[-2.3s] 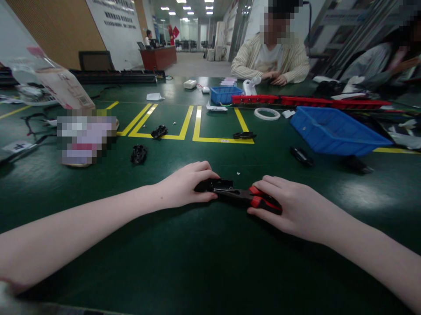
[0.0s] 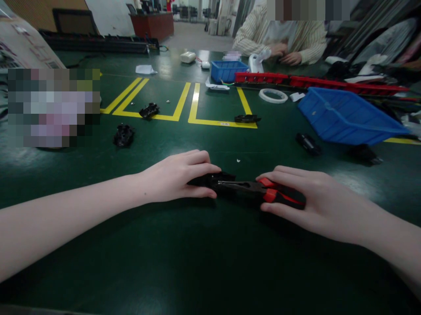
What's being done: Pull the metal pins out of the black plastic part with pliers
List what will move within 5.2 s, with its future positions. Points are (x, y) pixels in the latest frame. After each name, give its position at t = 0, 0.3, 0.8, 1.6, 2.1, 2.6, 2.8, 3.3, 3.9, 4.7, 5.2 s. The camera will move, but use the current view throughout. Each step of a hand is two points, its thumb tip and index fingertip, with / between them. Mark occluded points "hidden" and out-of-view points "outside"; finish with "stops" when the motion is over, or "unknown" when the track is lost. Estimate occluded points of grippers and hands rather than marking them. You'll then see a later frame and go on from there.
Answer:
red and black needle-nose pliers: (261, 190) (266, 191) (262, 192) (257, 193) (259, 193) (257, 193) (255, 192) (263, 193) (264, 194) (266, 179) (255, 160)
black plastic part with metal pins: (212, 181) (212, 181) (212, 182) (213, 183) (213, 182) (215, 181) (215, 182) (215, 182) (215, 183) (214, 178) (208, 158)
left hand: (214, 193)/(221, 172) (214, 192)/(221, 171) (213, 197)/(218, 172) (213, 198)/(219, 175) (211, 194)/(216, 173) (214, 193)/(217, 176) (216, 194)/(227, 170) (215, 193)/(227, 174) (216, 193)/(230, 181) (212, 183)/(225, 167) (205, 165)/(214, 149)
right hand: (261, 202)/(255, 186) (265, 202)/(258, 187) (264, 203)/(257, 188) (258, 205)/(253, 187) (261, 204)/(257, 186) (258, 204)/(254, 182) (257, 203)/(252, 184) (264, 203)/(259, 185) (263, 204)/(257, 186) (269, 190)/(266, 170) (249, 168)/(252, 156)

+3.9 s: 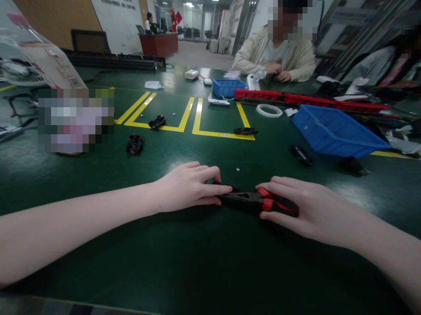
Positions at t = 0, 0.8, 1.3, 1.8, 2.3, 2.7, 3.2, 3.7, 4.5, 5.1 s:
red and black needle-nose pliers: (261, 200) (263, 186) (253, 170) (242, 164) (238, 166) (242, 166) (238, 167) (240, 166) (241, 172) (241, 176)
black plastic part with metal pins: (217, 189) (216, 185) (211, 166) (207, 163) (207, 164) (207, 165) (208, 166) (207, 165) (204, 171) (202, 178)
left hand: (218, 198)/(230, 188) (214, 189)/(226, 175) (208, 173)/(216, 159) (205, 168)/(212, 153) (206, 168)/(214, 154) (206, 167)/(213, 153) (207, 168)/(213, 153) (207, 168)/(213, 149) (205, 178)/(211, 163) (202, 184)/(211, 170)
right hand: (261, 209)/(255, 193) (266, 196)/(263, 178) (248, 177)/(250, 165) (235, 171)/(242, 160) (232, 171)/(240, 162) (236, 170)/(249, 164) (230, 171)/(246, 167) (231, 169)/(246, 166) (236, 176)/(243, 167) (233, 181)/(239, 169)

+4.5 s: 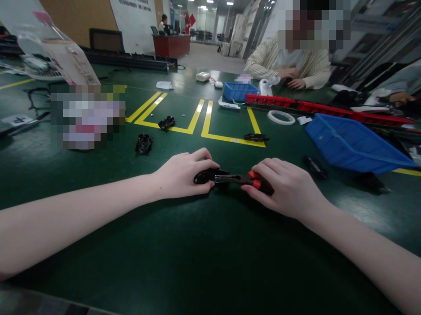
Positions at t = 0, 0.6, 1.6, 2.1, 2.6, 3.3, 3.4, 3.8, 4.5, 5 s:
red and black needle-nose pliers: (251, 180) (250, 185) (253, 186) (251, 186) (259, 185) (266, 198) (265, 199) (263, 199) stops
black plastic part with metal pins: (211, 177) (209, 184) (211, 185) (212, 185) (217, 187) (215, 204) (215, 204) (215, 204) (213, 207) (213, 208)
left hand: (212, 184)/(219, 168) (209, 190)/(219, 176) (209, 195)/(221, 176) (208, 192)/(227, 172) (213, 197)/(230, 175) (214, 217)/(236, 193) (215, 218)/(236, 195) (219, 219)/(236, 196) (218, 216)/(231, 197) (220, 223)/(230, 198)
right hand: (245, 185)/(253, 175) (241, 189)/(249, 178) (246, 189)/(251, 177) (244, 189)/(249, 179) (252, 189)/(254, 179) (255, 205)/(254, 185) (255, 203)/(255, 184) (254, 203)/(255, 187) (254, 200)/(256, 185) (256, 206)/(255, 193)

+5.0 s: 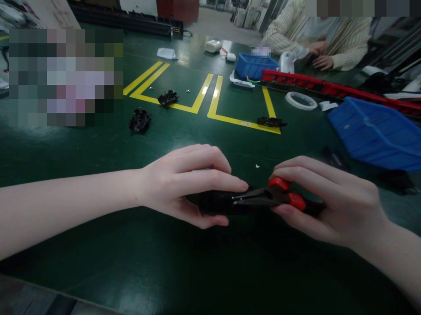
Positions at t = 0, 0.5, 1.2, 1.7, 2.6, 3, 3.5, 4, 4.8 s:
red and black needle-nose pliers: (280, 196) (277, 198) (262, 185) (260, 178) (257, 177) (264, 176) (267, 174) (269, 173) (265, 178)
black plastic part with metal pins: (220, 201) (221, 204) (219, 183) (222, 172) (227, 170) (229, 169) (231, 169) (229, 164) (227, 165)
left hand: (227, 220)/(243, 191) (226, 214)/(246, 196) (219, 190)/(232, 181) (218, 179)/(229, 171) (219, 178)/(222, 172) (220, 172)/(224, 173) (225, 171)/(224, 172) (226, 173)/(227, 171) (223, 173)/(229, 165)
right hand: (272, 202)/(271, 186) (268, 201)/(270, 185) (255, 188)/(260, 178) (253, 181)/(259, 173) (251, 182)/(257, 174) (257, 181)/(264, 170) (261, 179)/(268, 169) (262, 177)/(270, 167) (260, 183)/(267, 174)

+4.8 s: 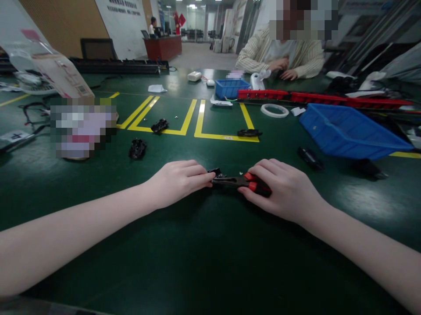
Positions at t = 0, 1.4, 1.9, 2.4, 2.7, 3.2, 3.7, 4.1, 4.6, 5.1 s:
left hand: (209, 183)/(214, 176) (206, 190)/(213, 173) (207, 191)/(213, 172) (205, 187)/(216, 174) (205, 186)/(216, 175) (206, 187)/(217, 170) stops
right hand: (242, 188)/(249, 179) (240, 186)/(251, 180) (238, 185)/(250, 182) (240, 194)/(251, 187) (240, 195)/(251, 189) (242, 195)/(251, 188) (240, 195)/(251, 189) (262, 190)/(257, 186) (253, 188)/(248, 182) (254, 189)/(247, 183)

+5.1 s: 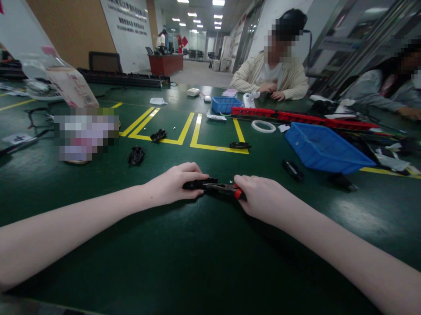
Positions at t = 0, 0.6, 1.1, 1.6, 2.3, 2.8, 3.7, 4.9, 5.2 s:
left hand: (200, 191)/(211, 178) (198, 193)/(205, 183) stops
right hand: (242, 196)/(237, 191) (242, 195)/(238, 188) (238, 196)/(237, 189) (239, 195)/(239, 190) (225, 197)/(233, 184) (251, 207)/(248, 177) (250, 206)/(250, 184) (247, 205)/(249, 190) (242, 212)/(242, 181)

